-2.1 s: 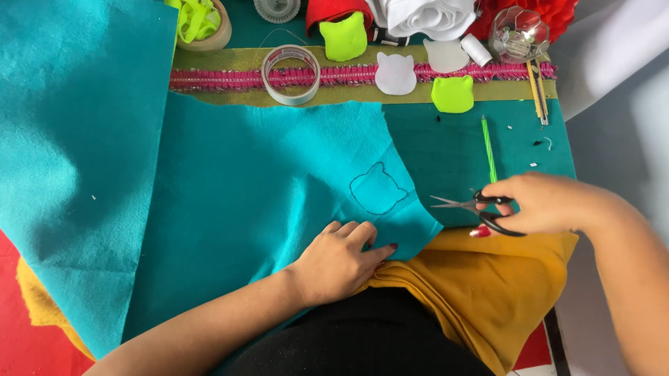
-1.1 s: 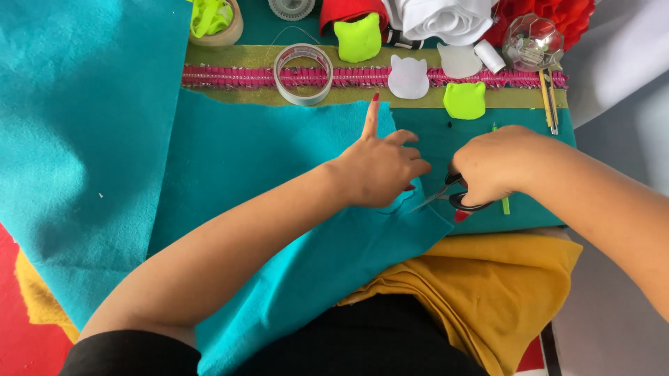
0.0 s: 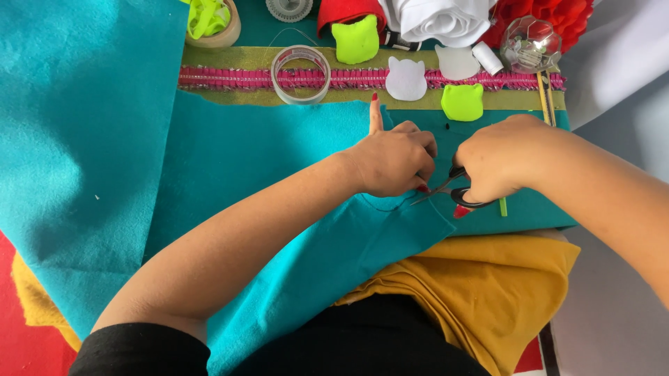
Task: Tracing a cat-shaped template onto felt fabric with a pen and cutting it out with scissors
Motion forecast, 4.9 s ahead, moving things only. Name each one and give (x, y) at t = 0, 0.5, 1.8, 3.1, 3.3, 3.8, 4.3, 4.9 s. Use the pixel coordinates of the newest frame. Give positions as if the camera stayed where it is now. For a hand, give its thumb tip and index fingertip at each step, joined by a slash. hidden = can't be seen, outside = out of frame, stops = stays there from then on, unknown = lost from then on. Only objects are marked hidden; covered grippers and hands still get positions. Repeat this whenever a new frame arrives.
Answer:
large turquoise felt sheet: (233, 167) (234, 168) (234, 166) (232, 154) stops
left hand: (423, 186)/(420, 187) (425, 188)/(425, 190) (439, 181)/(432, 182) (402, 193)/(391, 188) (406, 228)/(388, 182) (408, 199)/(406, 179) (410, 198)/(397, 183) (414, 199)/(393, 183)
right hand: (465, 195)/(492, 186) (477, 189)/(494, 177) (474, 197)/(505, 185) (498, 185)/(513, 183) (499, 183)/(509, 186) (474, 199)/(497, 197) (474, 207)/(502, 196) (465, 206)/(488, 200)

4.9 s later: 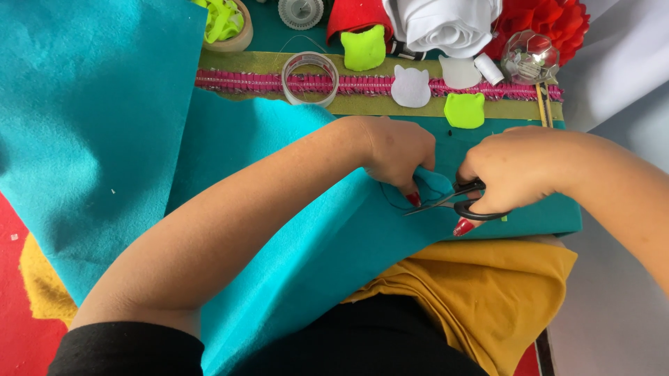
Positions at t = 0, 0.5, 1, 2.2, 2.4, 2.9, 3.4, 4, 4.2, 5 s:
black-handled scissors: (450, 202) (447, 202) (445, 201) (441, 203) (437, 208) (443, 231) (442, 231) (440, 231) (444, 235) (445, 239)
large turquoise felt sheet: (246, 154) (246, 153) (246, 153) (246, 152) (246, 152) (249, 151) (252, 152) (253, 153) (254, 153) (261, 154)
left hand: (421, 202)/(401, 186) (423, 202)/(403, 186) (423, 199)/(403, 187) (426, 197)/(408, 186) (427, 196)/(405, 184) (434, 189)/(439, 180) (437, 190)/(443, 182) (437, 188)/(442, 179) (442, 192)/(447, 182) (451, 204)/(455, 193)
right hand: (471, 209)/(494, 204) (470, 210)/(493, 204) (470, 207)/(494, 204) (464, 208)/(498, 191) (461, 220)/(495, 195) (437, 253)/(457, 250) (437, 259)/(459, 256) (433, 261)/(457, 261) (438, 266)/(467, 268) (435, 266)/(465, 276)

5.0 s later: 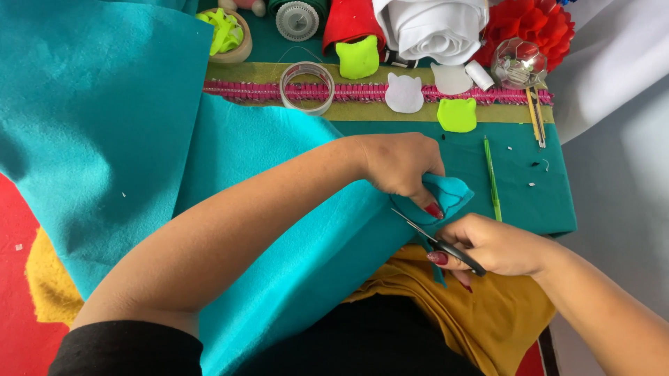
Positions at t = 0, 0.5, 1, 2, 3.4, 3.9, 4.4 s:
black-handled scissors: (433, 239) (431, 241) (423, 237) (407, 224) (380, 211) (382, 213) (382, 206)
large turquoise felt sheet: (254, 160) (255, 161) (255, 160) (256, 157) (252, 148) (288, 195) (288, 195)
left hand: (438, 205)/(442, 195) (442, 213)/(418, 201) (436, 200)/(442, 188) (439, 192)/(441, 182) (456, 192)/(453, 172) (394, 171)/(399, 126) (373, 165)/(368, 153)
right hand: (423, 266)/(453, 276) (422, 260)/(458, 281) (408, 253)/(431, 275) (388, 238)/(407, 265) (363, 209)/(362, 239) (363, 213)/(363, 240) (361, 206)/(361, 236)

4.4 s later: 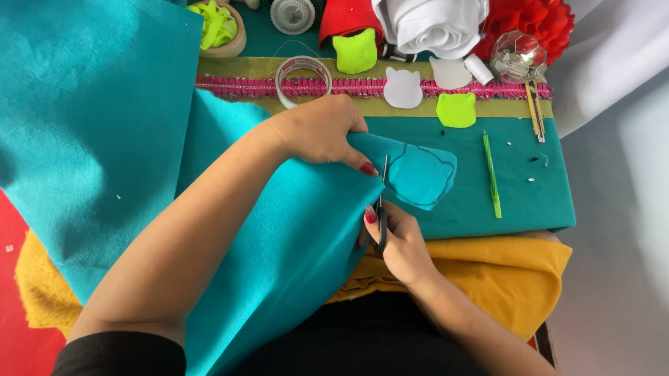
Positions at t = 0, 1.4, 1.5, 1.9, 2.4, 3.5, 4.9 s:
black-handled scissors: (380, 204) (381, 202) (379, 200) (381, 201) (387, 199) (385, 195) (399, 179)
large turquoise felt sheet: (284, 193) (281, 202) (281, 201) (282, 202) (286, 204) (289, 209) (290, 212)
left hand: (372, 162)/(366, 149) (367, 165)/(376, 115) (368, 160)/(373, 119) (374, 145)/(387, 121) (381, 157)/(387, 121) (378, 162)/(383, 130) (383, 169)/(389, 139)
right hand: (360, 204)/(359, 234) (365, 219)/(347, 208) (363, 214)/(345, 195) (365, 212)/(355, 217) (372, 212)/(352, 199) (368, 211)/(353, 195) (389, 194)/(376, 221)

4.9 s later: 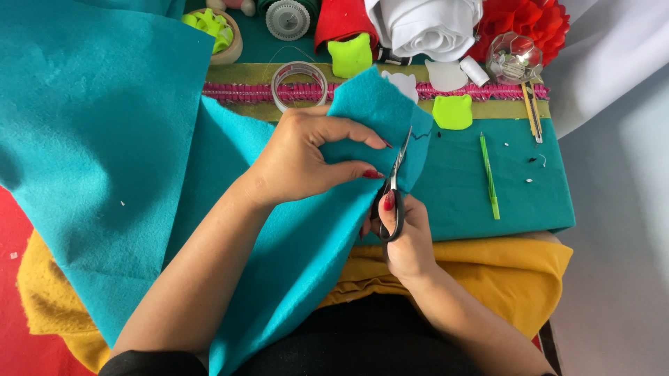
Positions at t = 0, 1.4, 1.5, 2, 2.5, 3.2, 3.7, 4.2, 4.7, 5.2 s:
black-handled scissors: (394, 183) (401, 174) (388, 185) (498, 160) (506, 136) (466, 273) (430, 288) (432, 292) (436, 290) (455, 262)
large turquoise felt sheet: (284, 217) (285, 214) (284, 212) (288, 206) (266, 185) (258, 198) (263, 194) stops
left hand: (376, 172)/(381, 143) (373, 165)/(376, 133) (368, 155)/(372, 126) (378, 168)/(388, 156) (423, 319)/(420, 310) (383, 261)/(384, 236) (394, 253)/(395, 237) (409, 240)/(415, 214) (431, 245)/(436, 227) (425, 220)/(429, 211)
right hand: (385, 197)/(372, 224) (390, 186)/(384, 213) (377, 197)/(363, 206) (449, 203)/(460, 150) (450, 152)/(469, 134) (444, 300)/(460, 301) (433, 311)/(389, 307) (425, 313)/(389, 293) (406, 309)/(432, 316) (451, 296)/(409, 270)

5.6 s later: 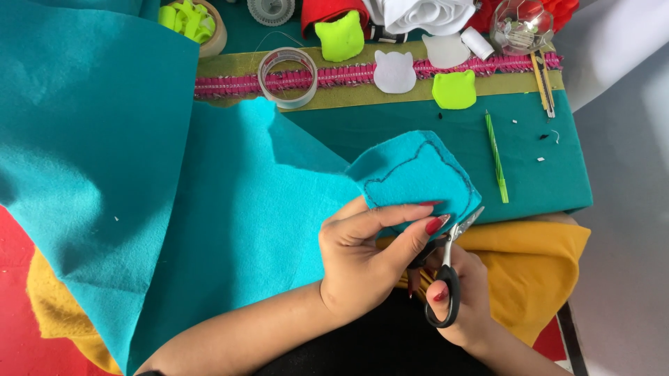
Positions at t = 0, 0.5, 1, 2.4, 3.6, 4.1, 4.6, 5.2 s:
left hand: (429, 224)/(427, 212) (425, 227)/(426, 222) (431, 228)/(426, 220) (440, 224)/(440, 208) (441, 223)/(436, 218) (444, 232)/(433, 203) (444, 228)/(432, 199) (444, 231)/(435, 204)
right hand: (436, 287)/(405, 249) (432, 281)/(412, 257) (428, 282)/(420, 268) (430, 289)/(426, 273) (428, 293)/(427, 283) (434, 298)/(422, 287) (438, 298)/(426, 291) (430, 292)/(431, 281)

